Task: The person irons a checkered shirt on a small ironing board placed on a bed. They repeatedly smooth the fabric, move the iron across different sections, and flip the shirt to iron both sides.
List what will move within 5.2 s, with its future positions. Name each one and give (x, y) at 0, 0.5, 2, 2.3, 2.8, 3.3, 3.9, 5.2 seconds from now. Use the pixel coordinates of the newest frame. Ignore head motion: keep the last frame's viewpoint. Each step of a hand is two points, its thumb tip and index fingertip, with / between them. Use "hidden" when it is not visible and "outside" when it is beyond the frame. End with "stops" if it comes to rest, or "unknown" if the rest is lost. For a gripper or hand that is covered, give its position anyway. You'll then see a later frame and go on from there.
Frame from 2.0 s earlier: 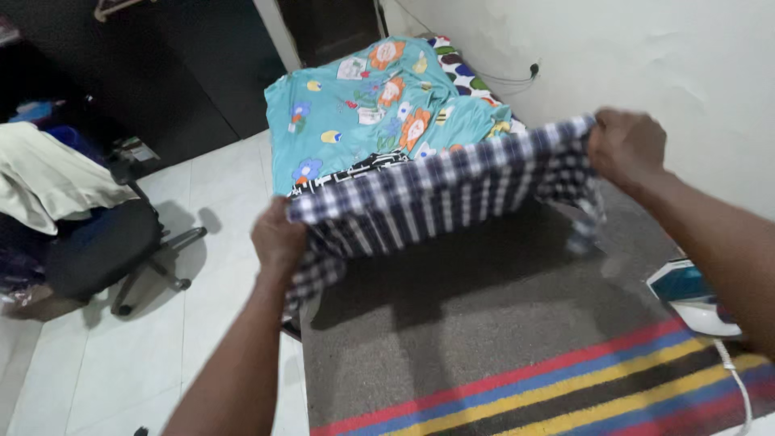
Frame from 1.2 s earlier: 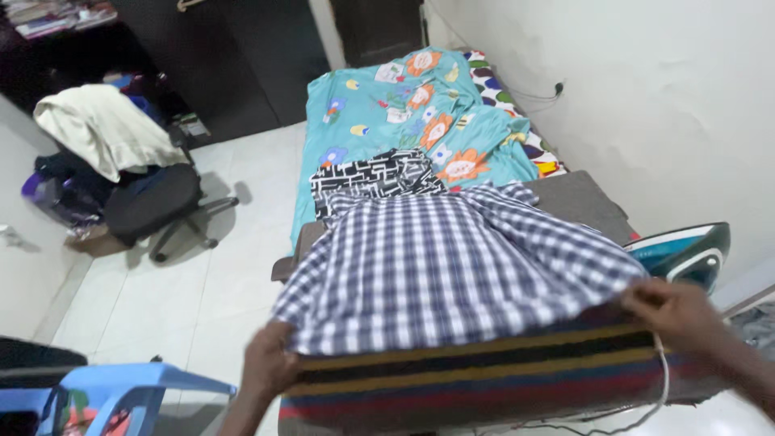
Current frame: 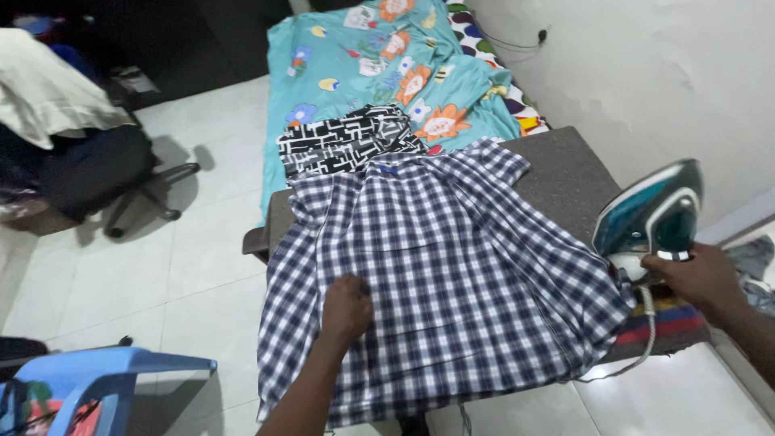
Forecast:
teal and white steam iron: (650, 224) (474, 310) (372, 156) (382, 172) (437, 231) (448, 179) (526, 300) (470, 337)
left hand: (360, 296)/(364, 290) (377, 235)/(380, 218) (334, 173)/(331, 178) (337, 178)/(332, 179) (333, 186)/(330, 154) (395, 235)/(380, 217) (398, 240)/(377, 217) (390, 382)/(323, 332)
right hand: (648, 263)/(663, 269) (492, 366)/(506, 349) (381, 201)/(404, 201) (384, 207)/(406, 207) (450, 283)/(474, 283) (450, 193)/(475, 210) (525, 328)/(564, 346) (456, 359)/(466, 334)

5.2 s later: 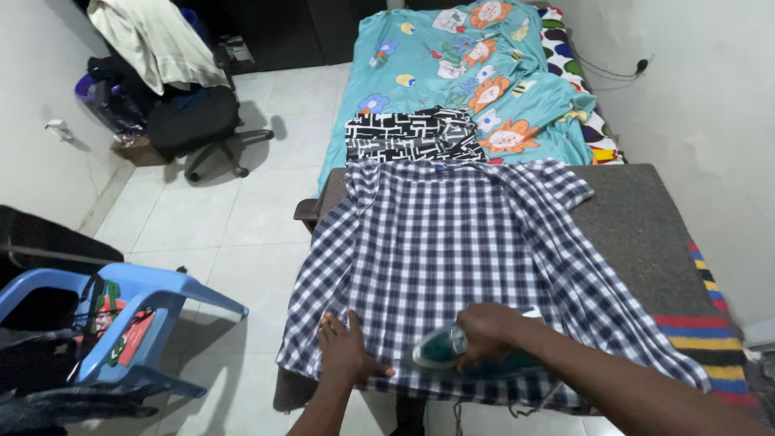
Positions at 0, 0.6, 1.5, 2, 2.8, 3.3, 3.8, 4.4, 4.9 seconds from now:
teal and white steam iron: (478, 348) (461, 342) (445, 302) (428, 260) (428, 263) (460, 255) (488, 239) (484, 319) (541, 328)
left hand: (394, 373)/(344, 309) (376, 314)/(332, 289) (379, 205)/(365, 191) (391, 178)/(380, 166) (391, 168)/(383, 157) (388, 174)/(379, 163) (406, 233)/(424, 202) (422, 273)/(407, 246) (401, 324)/(380, 276)
right hand: (462, 369)/(478, 349) (447, 358)/(460, 329) (423, 284)/(449, 299) (408, 250)/(433, 256) (408, 257)/(428, 266) (443, 240)/(468, 256) (477, 210)/(499, 234) (467, 297)/(491, 324) (516, 293)/(543, 308)

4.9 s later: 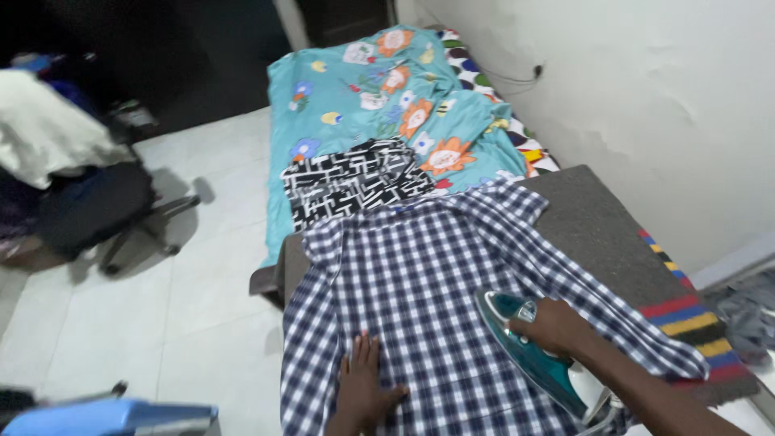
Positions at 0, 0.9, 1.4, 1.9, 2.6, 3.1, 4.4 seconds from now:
teal and white steam iron: (542, 354) (473, 374) (462, 393) (446, 370) (397, 311) (390, 306) (450, 391)
left hand: (407, 389)/(369, 341) (382, 419)/(331, 357) (380, 416)/(331, 360) (341, 335)/(335, 335) (342, 282)/(332, 294) (335, 271)/(324, 292) (338, 277)/(326, 298)
right hand: (509, 324)/(537, 331) (465, 409)/(473, 370) (450, 425)/(465, 386) (403, 357)/(424, 358) (365, 279)/(390, 297) (362, 278)/(380, 292) (427, 402)/(455, 398)

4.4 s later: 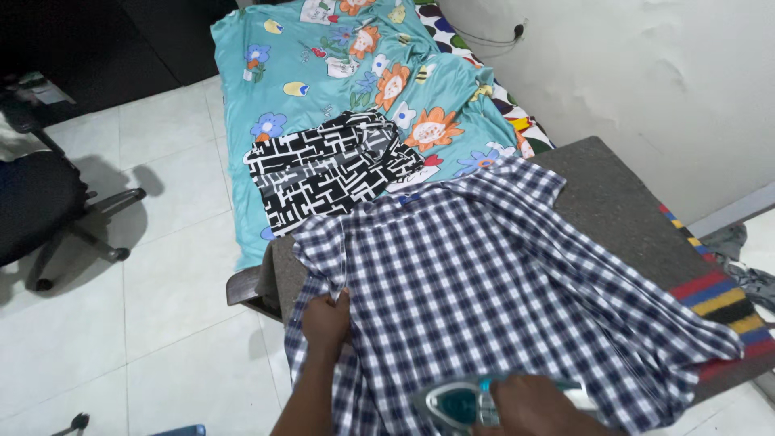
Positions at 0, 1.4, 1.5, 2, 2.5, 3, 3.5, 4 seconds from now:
teal and white steam iron: (499, 406) (586, 428) (597, 407) (643, 382) (731, 352) (755, 252) stops
left hand: (347, 290)/(336, 315) (441, 417)/(391, 364) (448, 396)/(412, 357) (471, 404)/(421, 362) (480, 369)/(456, 343) (514, 359)/(473, 316) (472, 324)/(458, 318) (384, 254)/(383, 245)
right hand: (480, 426)/(504, 412) (513, 395)/(534, 385) (523, 356)/(546, 362) (576, 335)/(610, 346) (670, 331)/(688, 338) (726, 287)/(709, 276) (676, 323)/(694, 324) (546, 372)/(572, 327)

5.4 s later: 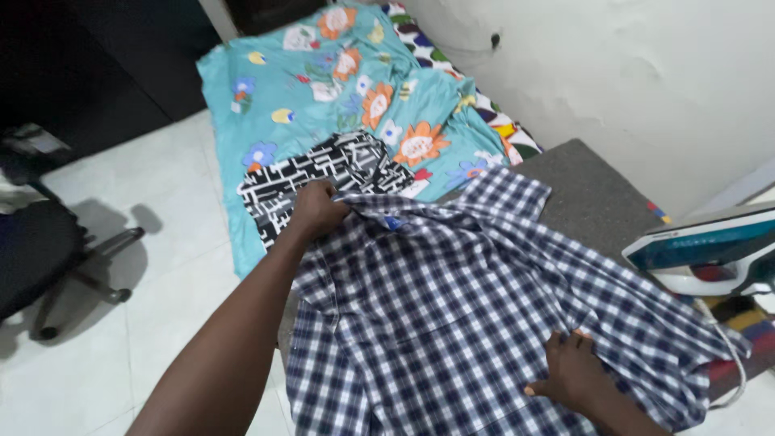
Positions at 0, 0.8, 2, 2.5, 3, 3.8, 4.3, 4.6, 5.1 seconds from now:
navy and white checkered shirt: (460, 321) outside hidden hidden outside (695, 168) hidden hidden hidden
left hand: (343, 204)/(335, 201) (385, 15)/(402, 31) unknown
right hand: (529, 391)/(561, 335) (554, 298)/(539, 259) unknown

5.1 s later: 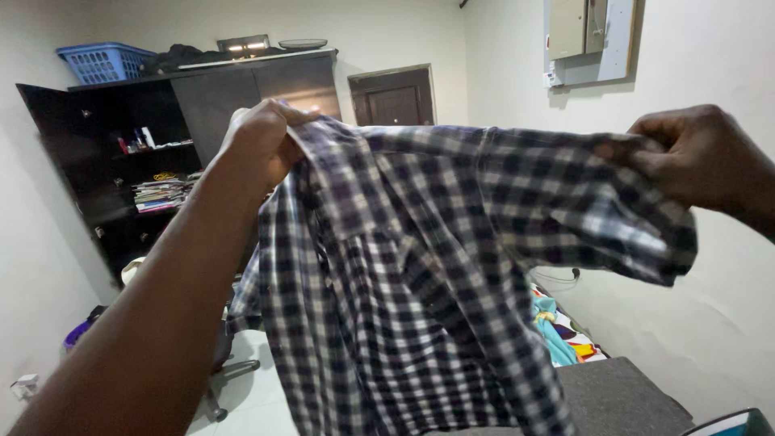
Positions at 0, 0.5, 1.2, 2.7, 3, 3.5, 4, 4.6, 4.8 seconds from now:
navy and white checkered shirt: (418, 279) (432, 276) (439, 291) (507, 409) outside outside outside outside outside
left hand: (302, 109)/(303, 109) (358, 113)/(346, 95) (381, 133)/(384, 126) (341, 408)/(341, 409) outside outside outside outside outside
right hand: (620, 156)/(635, 166) (556, 151)/(566, 153) (498, 213)/(513, 212) outside outside outside outside outside outside

